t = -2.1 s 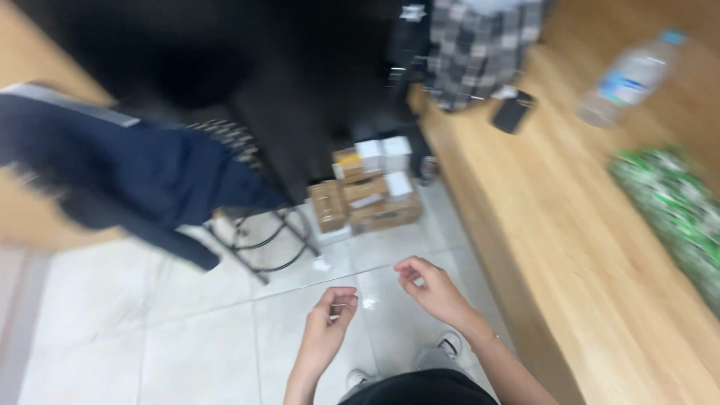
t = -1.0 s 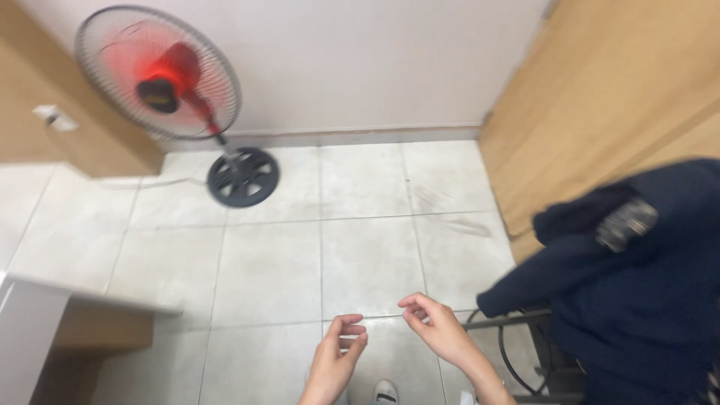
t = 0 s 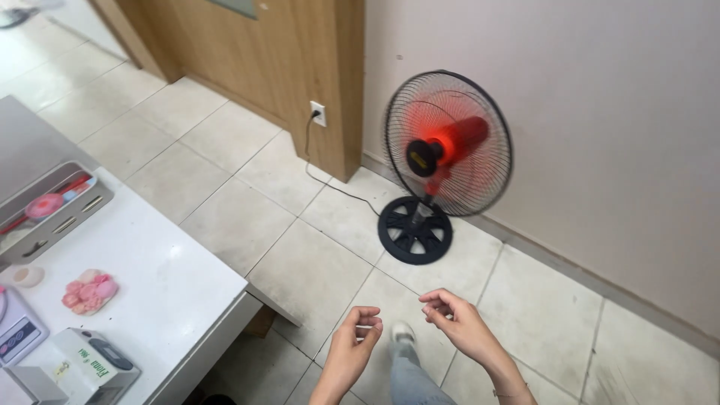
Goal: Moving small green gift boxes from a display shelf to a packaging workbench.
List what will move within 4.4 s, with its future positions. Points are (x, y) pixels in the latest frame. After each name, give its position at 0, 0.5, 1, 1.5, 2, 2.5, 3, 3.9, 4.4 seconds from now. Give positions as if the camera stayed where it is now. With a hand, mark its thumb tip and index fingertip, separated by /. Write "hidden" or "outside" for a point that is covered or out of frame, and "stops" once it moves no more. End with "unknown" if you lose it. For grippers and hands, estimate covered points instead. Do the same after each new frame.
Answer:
left hand: (380, 325)/(378, 313) (330, 189)/(327, 187) (255, 155)/(257, 156) (160, 71)/(162, 74) (99, 13)/(102, 19) (49, 14)/(51, 18) outside outside outside
right hand: (426, 309)/(420, 302) (367, 155)/(363, 153) (279, 114)/(278, 115) (192, 61)/(192, 65) (121, 4)/(122, 8) outside outside outside outside

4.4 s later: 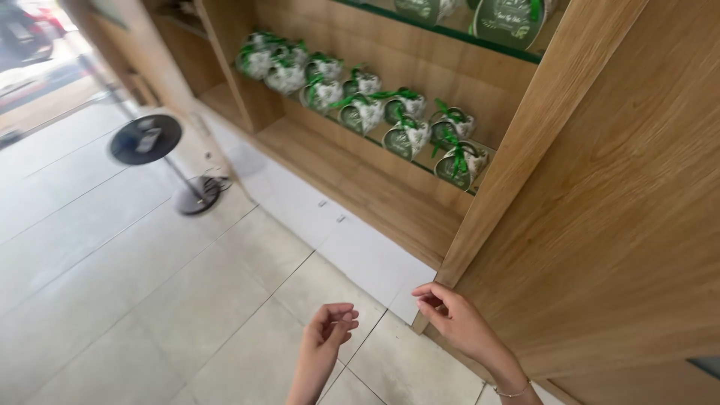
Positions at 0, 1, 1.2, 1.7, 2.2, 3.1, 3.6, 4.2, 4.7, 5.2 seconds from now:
small green gift box with ribbon: (461, 165) (471, 160) (471, 164) (444, 173) (436, 309) outside outside hidden hidden hidden
left hand: (347, 317)/(351, 308) (469, 145)/(472, 143) (467, 148)/(467, 148) (438, 137)/(441, 137) (422, 289)/(468, 277) outside outside unknown
right hand: (420, 304)/(416, 299) (444, 220)/(445, 207) (454, 222)/(455, 211) (432, 196)/(470, 183) (418, 305)/(462, 315) outside outside unknown

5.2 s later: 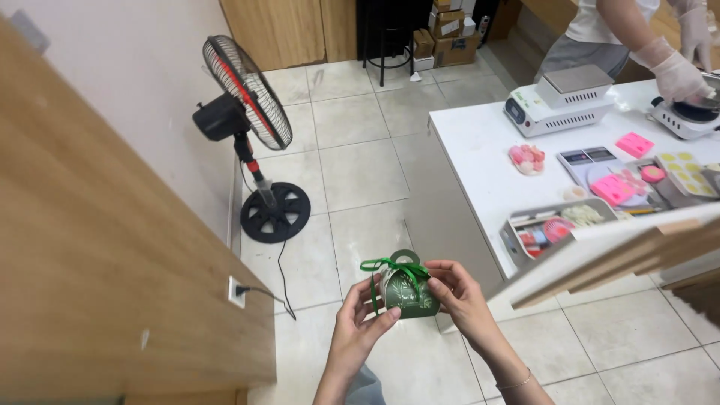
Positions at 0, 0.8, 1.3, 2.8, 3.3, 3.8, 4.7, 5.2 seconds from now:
small green gift box with ribbon: (407, 288) (372, 89) (378, 28) outside outside outside outside outside
left hand: (396, 311)/(381, 277) (363, 89)/(362, 91) (370, 31)/(368, 35) outside outside outside outside outside
right hand: (432, 277)/(425, 265) (388, 83)/(384, 89) (390, 20)/(386, 28) outside outside outside outside outside

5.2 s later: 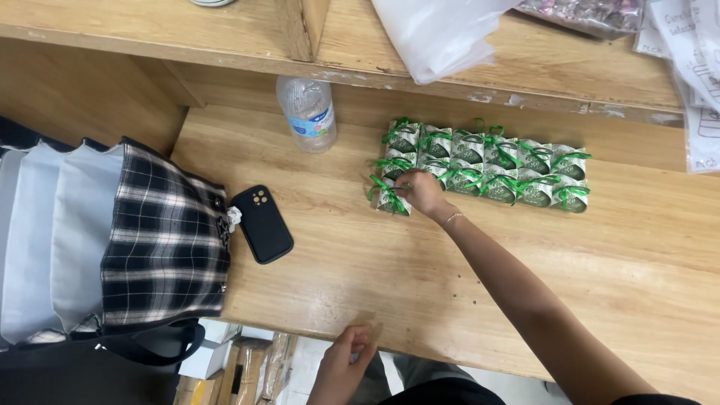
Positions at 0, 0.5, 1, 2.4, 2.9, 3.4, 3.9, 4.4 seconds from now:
left hand: (375, 345)/(365, 331) (383, 344)/(372, 333) (407, 337)/(397, 327) outside outside outside outside unknown
right hand: (396, 193)/(396, 186) (396, 196)/(397, 173) (401, 302)/(396, 297) outside outside outside unknown

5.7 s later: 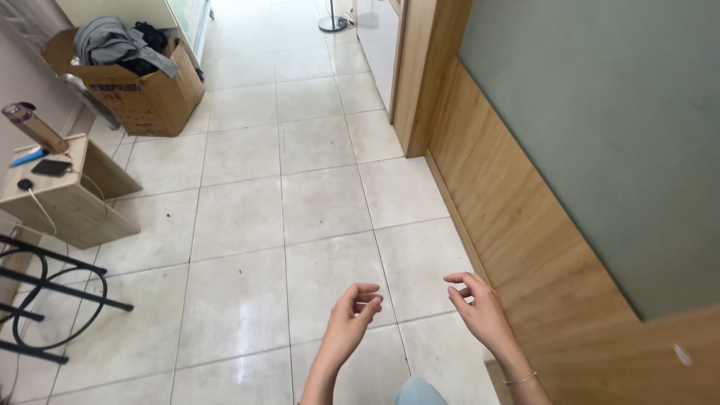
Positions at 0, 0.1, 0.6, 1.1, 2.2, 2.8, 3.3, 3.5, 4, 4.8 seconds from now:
left hand: (377, 300)/(377, 289) (370, 268)/(371, 261) (346, 129)/(348, 131) (335, 68)/(338, 69) outside outside outside outside outside outside
right hand: (450, 289)/(446, 281) (439, 258)/(436, 251) (408, 116)/(406, 116) (388, 58)/(388, 59) outside outside outside outside outside outside

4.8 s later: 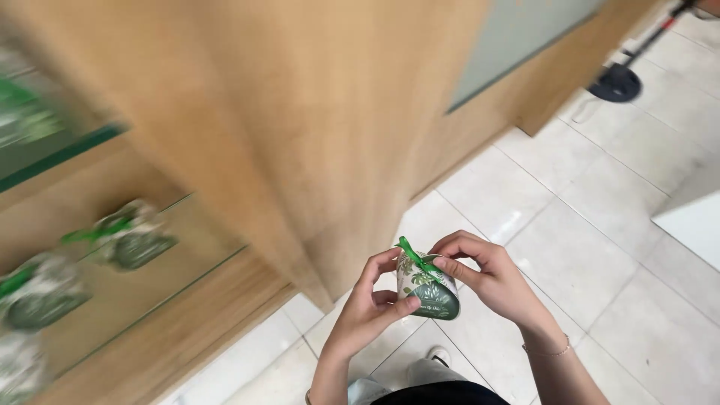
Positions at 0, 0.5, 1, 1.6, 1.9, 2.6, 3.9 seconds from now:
small green gift box with ribbon: (426, 286) (632, 251) (716, 232) outside outside outside outside
left hand: (417, 302)/(399, 250) (640, 259)/(597, 219) outside/(702, 208) outside outside outside outside
right hand: (438, 263)/(434, 266) (685, 256)/(678, 225) outside outside outside outside outside

